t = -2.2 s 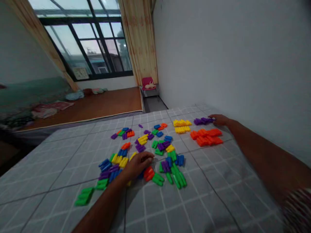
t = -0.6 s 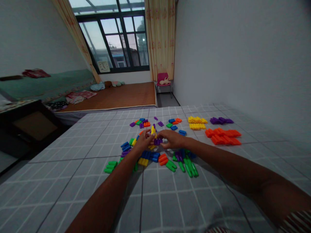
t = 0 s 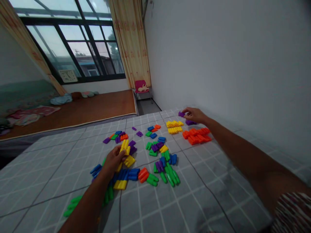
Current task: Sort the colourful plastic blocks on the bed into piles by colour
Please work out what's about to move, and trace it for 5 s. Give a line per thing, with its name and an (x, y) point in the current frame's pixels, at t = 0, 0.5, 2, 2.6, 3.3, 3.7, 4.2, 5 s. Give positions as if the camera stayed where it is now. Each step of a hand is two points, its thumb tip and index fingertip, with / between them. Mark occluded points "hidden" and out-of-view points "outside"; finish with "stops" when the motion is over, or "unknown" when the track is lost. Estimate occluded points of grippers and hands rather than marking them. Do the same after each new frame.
purple plastic block: (182, 115) (199, 119) hidden hidden hidden hidden hidden hidden
yellow plastic block: (125, 147) (129, 148) (135, 153) (135, 153) (135, 153) (135, 153) (136, 152) (137, 150)
purple plastic block: (160, 146) (160, 146) (160, 145) (160, 144) (158, 149) (153, 155) (152, 152) (207, 116)
purple plastic block: (155, 148) (155, 148) (145, 158) (145, 155) (146, 157) (148, 159) (150, 155) (150, 155)
left hand: (127, 150)/(126, 146) (131, 152)/(129, 147) (146, 164)/(147, 157) (144, 162)/(146, 151) (146, 164)/(149, 157) (145, 166)/(147, 156) (138, 155)/(140, 149) (134, 154)/(136, 150)
right hand: (183, 118)/(181, 116) (201, 118)/(197, 118) (159, 150)/(156, 147) (160, 145)/(159, 143) (159, 156)/(153, 149) (152, 161)/(149, 154) (154, 160)/(149, 151) (209, 119)/(205, 115)

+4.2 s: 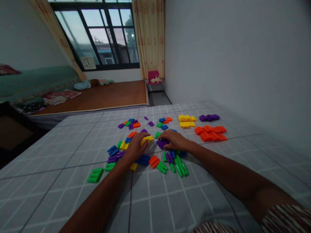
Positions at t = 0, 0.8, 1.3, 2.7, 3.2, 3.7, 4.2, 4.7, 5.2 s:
purple plastic block: (163, 142) (225, 114) (215, 115) (204, 119) (203, 121) hidden hidden hidden hidden
purple plastic block: (161, 145) (161, 145) (161, 145) (161, 145) (161, 148) (203, 118) (202, 118) hidden hidden
purple plastic block: (170, 157) (170, 157) (170, 157) (170, 157) (170, 157) (170, 157) (170, 157) (170, 156) (186, 126)
left hand: (149, 143)/(151, 137) (145, 141)/(147, 137) (144, 144)/(146, 141) (148, 144)/(151, 142) (147, 147)/(151, 145) (147, 146)/(151, 145) (148, 146)/(151, 145) (161, 157)/(163, 158) (158, 154)/(161, 155)
right hand: (164, 149)/(159, 140) (226, 117)/(222, 112) (217, 117)/(211, 114) (199, 118)/(199, 119) (163, 151)/(159, 146) (207, 120)/(205, 119) (207, 122)/(204, 119) (174, 160)/(168, 153) (188, 129)/(182, 125)

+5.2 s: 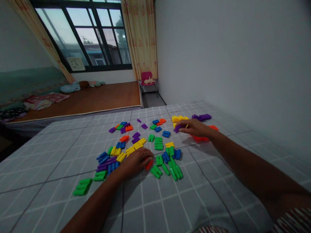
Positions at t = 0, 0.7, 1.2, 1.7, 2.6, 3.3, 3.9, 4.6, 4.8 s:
purple plastic block: (179, 128) (202, 120) hidden hidden hidden hidden hidden hidden hidden
purple plastic block: (136, 135) (136, 135) (136, 135) (163, 129) (200, 120) (200, 120) hidden hidden hidden
purple plastic block: (102, 168) (102, 168) (102, 168) (102, 168) (102, 168) (102, 168) (102, 168) (118, 159) (122, 157)
purple plastic block: (111, 161) (111, 161) (111, 161) (111, 161) (111, 161) (111, 161) (111, 161) (117, 157) (118, 156)
left hand: (151, 159)/(155, 160) (152, 158)/(155, 159) (125, 143)/(128, 142) (118, 148)/(122, 145) (122, 144)/(121, 144) (122, 144)/(121, 144) (96, 141)/(99, 139) (105, 171)/(106, 166) (114, 165)/(116, 158)
right hand: (181, 130)/(175, 127) (205, 124)/(202, 123) (180, 120)/(178, 120) unknown

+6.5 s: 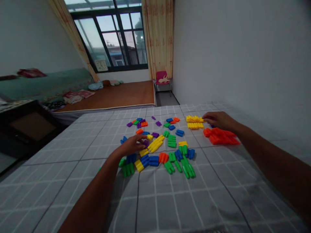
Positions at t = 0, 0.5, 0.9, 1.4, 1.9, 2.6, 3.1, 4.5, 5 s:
purple plastic block: (155, 135) (155, 136) (180, 126) (228, 119) hidden hidden hidden hidden hidden
purple plastic block: (146, 142) (145, 145) (147, 144) (144, 145) (142, 147) (153, 141) (185, 133) hidden hidden
purple plastic block: (139, 126) (139, 126) (139, 126) (139, 126) (139, 126) (139, 126) (139, 126) (139, 126) (152, 120)
left hand: (145, 146)/(148, 138) (141, 146)/(145, 142) (146, 148)/(150, 140) (145, 143)/(147, 141) (140, 149)/(143, 146) (153, 144)/(154, 141) (169, 144)/(174, 141) (133, 125)/(135, 120) (140, 128)/(145, 125)
right hand: (206, 121)/(203, 121) (157, 138)/(150, 136) (176, 130)/(173, 125) (232, 124)/(233, 122) (230, 114)/(232, 117) (163, 142)/(160, 140) (191, 136)/(186, 129) (153, 125)/(151, 123) (152, 125)/(149, 121)

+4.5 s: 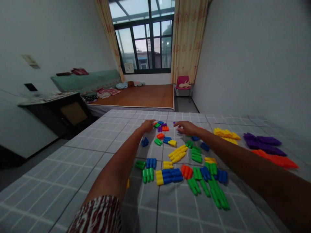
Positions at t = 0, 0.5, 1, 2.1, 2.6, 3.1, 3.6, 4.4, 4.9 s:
purple plastic block: (160, 129) (174, 125) (222, 133) hidden hidden hidden hidden hidden hidden
purple plastic block: hidden hidden (169, 131) (215, 142) (294, 150) hidden hidden hidden hidden
purple plastic block: hidden hidden hidden (167, 140) (167, 140) (167, 140) (169, 140) (254, 129) (280, 147)
left hand: (154, 127)/(156, 121) (161, 131)/(166, 129) (169, 135)/(169, 132) (218, 141)/(211, 140) (182, 132)/(179, 131) (154, 137)/(153, 134) (162, 141)/(160, 137) (163, 139)/(165, 134) (163, 139)/(165, 134)
right hand: (176, 131)/(174, 128) (173, 130)/(170, 125) (225, 135)/(224, 133) (216, 149)/(209, 137) (296, 151)/(286, 144) unknown

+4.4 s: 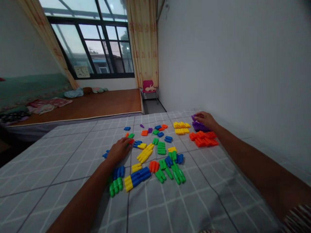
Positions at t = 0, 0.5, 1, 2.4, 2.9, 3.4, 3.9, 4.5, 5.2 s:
purple plastic block: (195, 118) (211, 127) hidden hidden hidden hidden hidden hidden hidden
purple plastic block: (150, 130) (150, 130) (150, 130) (166, 125) (213, 125) hidden hidden hidden hidden
orange plastic block: (154, 167) (154, 167) (154, 167) (154, 167) (154, 167) (154, 167) (154, 167) (152, 159) (152, 141)
left hand: (131, 145)/(133, 140) (130, 145)/(133, 140) (128, 145)/(129, 142) (126, 145)/(128, 141) (126, 144)/(128, 140) (127, 145)/(130, 141) (121, 107)/(125, 107) (143, 184)/(149, 164) (116, 144)/(119, 144)
right hand: (193, 119)/(194, 118) (212, 125)/(214, 126) (169, 126)/(167, 126) (169, 126)/(167, 124) (214, 121)/(216, 123) unknown

